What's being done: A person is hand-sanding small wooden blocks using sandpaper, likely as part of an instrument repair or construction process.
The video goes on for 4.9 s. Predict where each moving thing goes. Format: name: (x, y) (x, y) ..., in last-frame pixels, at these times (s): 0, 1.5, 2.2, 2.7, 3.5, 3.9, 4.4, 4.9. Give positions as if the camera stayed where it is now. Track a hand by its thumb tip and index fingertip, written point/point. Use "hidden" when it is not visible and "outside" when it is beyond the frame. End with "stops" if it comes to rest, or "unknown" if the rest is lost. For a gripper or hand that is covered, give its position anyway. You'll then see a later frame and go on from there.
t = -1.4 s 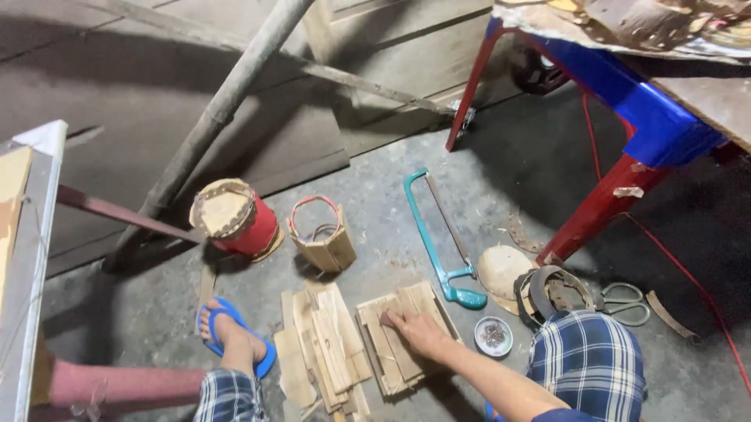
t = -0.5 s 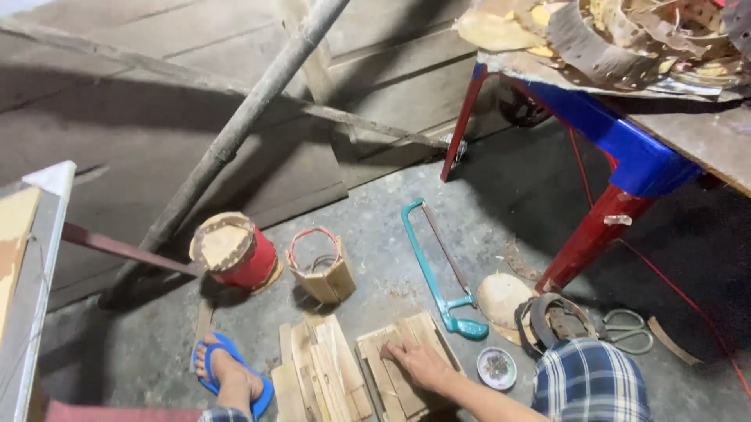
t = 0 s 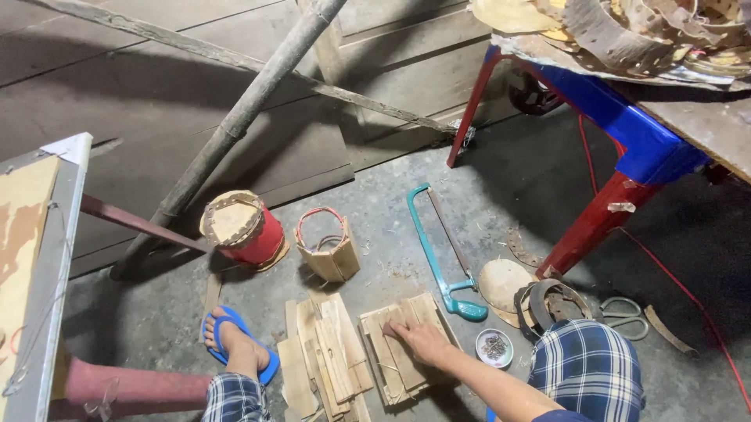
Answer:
flat wooden slat: (393, 354) (380, 297) (384, 306) (380, 306) (381, 312) (380, 310) (378, 309) (384, 314)
folded maroon sandpaper: (390, 328) (386, 250) (388, 247) (378, 267) (388, 244) (388, 253) (381, 256) (393, 249)
left hand: (209, 303)/(206, 311) (375, 285)/(364, 271) (385, 297)/(365, 265) (378, 296)/(349, 266) (380, 302)/(363, 272) (380, 299)/(356, 273) (376, 298)/(358, 273) (385, 301)/(402, 288)
right hand: (422, 339)/(386, 318) (415, 268)/(389, 243) (409, 261)/(391, 239) (407, 269)/(383, 257) (415, 250)/(395, 235) (417, 264)/(394, 246) (420, 255)/(388, 248) (404, 263)/(389, 237)

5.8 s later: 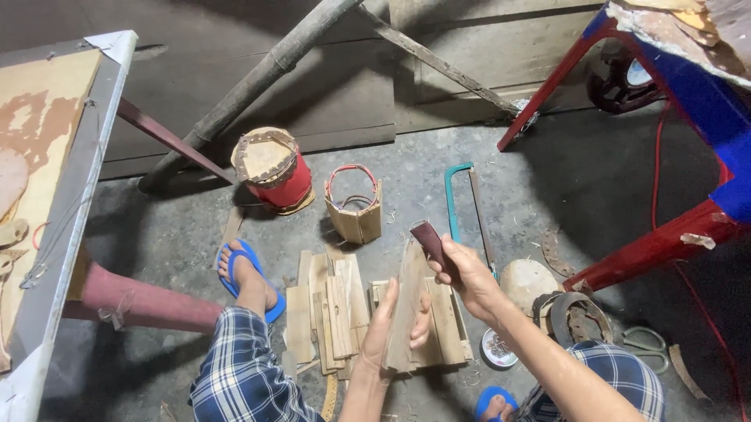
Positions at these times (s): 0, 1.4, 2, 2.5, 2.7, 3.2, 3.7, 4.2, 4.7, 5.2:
folded maroon sandpaper: (431, 246) (423, 227) (407, 248) (408, 244) (415, 235) (404, 251) (405, 244) (397, 255) (413, 240) (409, 235)
left hand: (395, 278)/(430, 302) (400, 281)/(410, 254) (401, 278)/(417, 289) (395, 277)/(422, 302) (398, 279)/(402, 255) (397, 280)/(421, 300) (400, 278)/(421, 293) (397, 281)/(415, 285) (399, 279)/(407, 257) (402, 280)/(418, 305)
right hand: (441, 235)/(429, 249) (438, 241)/(429, 217) (447, 255)/(408, 237) (421, 252)/(412, 235) (441, 241)/(419, 224) (432, 252)/(411, 239) (441, 250)/(411, 232) (423, 257)/(402, 243) (434, 248)/(421, 228) (435, 240)/(415, 226)

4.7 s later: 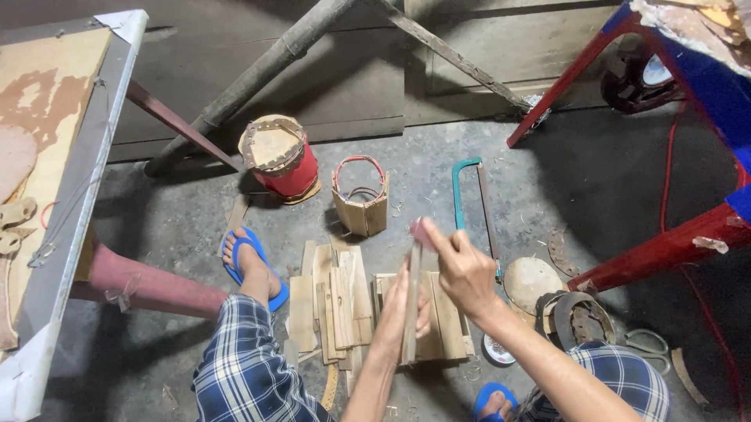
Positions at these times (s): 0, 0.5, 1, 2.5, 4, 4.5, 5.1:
folded maroon sandpaper: (421, 233) (417, 229) (441, 227) (411, 255) (420, 239) (454, 232) (443, 249)
left hand: (405, 272)/(414, 250) (408, 274)/(423, 299) (400, 273)/(434, 282) (405, 273)/(426, 306) (409, 276)/(427, 265) (390, 271)/(424, 299) (402, 272)/(416, 264)
right hand: (442, 242)/(429, 222) (443, 235)/(424, 219) (449, 242)/(439, 214) (422, 262)/(415, 243) (423, 251)/(420, 229) (447, 241)/(451, 213) (428, 270)/(446, 271)

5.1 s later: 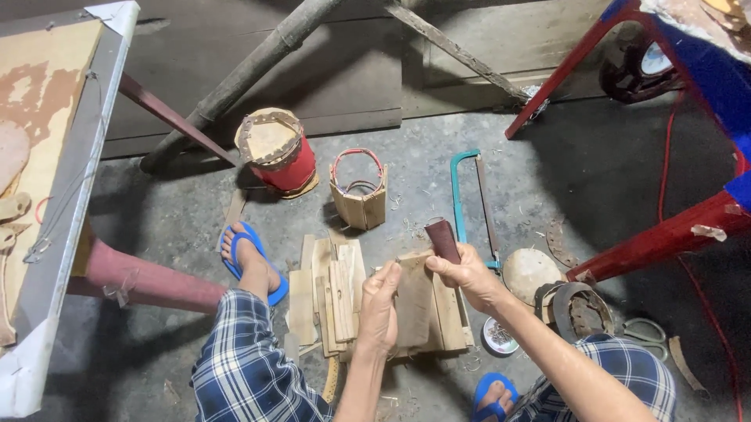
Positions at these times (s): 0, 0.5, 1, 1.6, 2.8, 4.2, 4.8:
flat wooden slat: (413, 299) (423, 290) (424, 289) (426, 295) stops
folded maroon sandpaper: (442, 241) (453, 240) (463, 224) (445, 245) (427, 239) (429, 237) (438, 226)
left hand: (402, 264)/(416, 257) (413, 268)/(426, 261) (413, 268)/(435, 261) (431, 275)/(399, 240) (419, 269)/(398, 241) (418, 269)/(403, 239) (424, 272)/(411, 242)
right hand: (427, 262)/(445, 263) (430, 256)/(431, 255) (446, 236)/(442, 241) (450, 227)/(440, 249) (428, 235)/(421, 254) (430, 237)/(424, 252) (438, 223)/(446, 247)

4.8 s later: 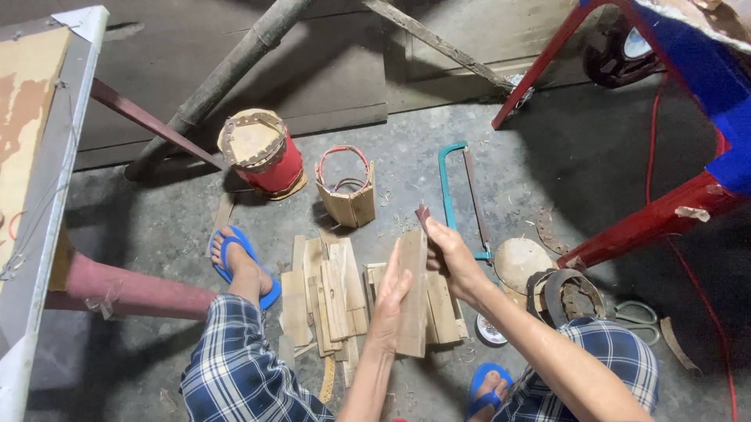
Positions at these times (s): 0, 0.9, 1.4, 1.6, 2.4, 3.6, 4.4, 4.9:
left hand: (410, 268)/(398, 239) (403, 268)/(392, 237) (405, 270)/(394, 242) (421, 274)/(406, 237) (412, 272)/(407, 240) (423, 275)/(409, 239) (406, 272)/(410, 246) (412, 277)/(411, 252)
right hand: (423, 218)/(433, 241) (429, 224)/(423, 220) (421, 230)/(405, 224) (427, 224)/(428, 239) (427, 223)/(420, 238) (429, 222)/(436, 240) (421, 230)/(410, 237) (425, 224)/(424, 241)

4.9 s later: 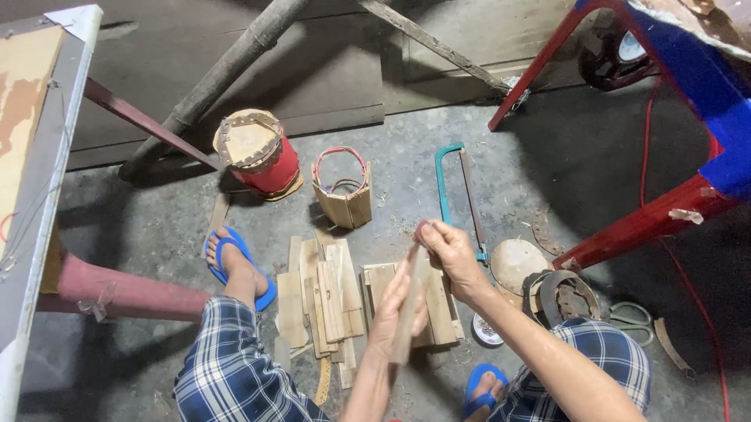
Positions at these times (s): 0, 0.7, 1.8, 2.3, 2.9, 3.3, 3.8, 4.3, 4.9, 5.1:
flat wooden slat: (408, 302) (396, 294) (407, 303) (403, 299) (402, 302) (404, 301) (395, 298) (393, 299) (391, 306) (391, 306)
folded maroon sandpaper: (422, 233) (447, 234) (420, 234) (417, 231) (411, 234) (460, 236) (414, 240) (407, 248) (385, 247) (383, 249)
left hand: (408, 279)/(408, 254) (398, 270)/(406, 238) (411, 278)/(418, 250) (405, 279)/(410, 254) (401, 272)/(408, 249) (407, 277)/(417, 246) (391, 264)/(418, 263) (378, 262)/(413, 272) (384, 263)/(412, 270) (386, 263)/(412, 271)
right hand: (421, 226)/(421, 242) (440, 212)/(424, 212) (422, 226)/(423, 237) (417, 223)/(413, 236) (410, 230)/(404, 233) (459, 206)/(458, 206) (414, 241)/(423, 230) (412, 265)/(403, 233) (409, 262)/(393, 248) (407, 266)/(392, 249)

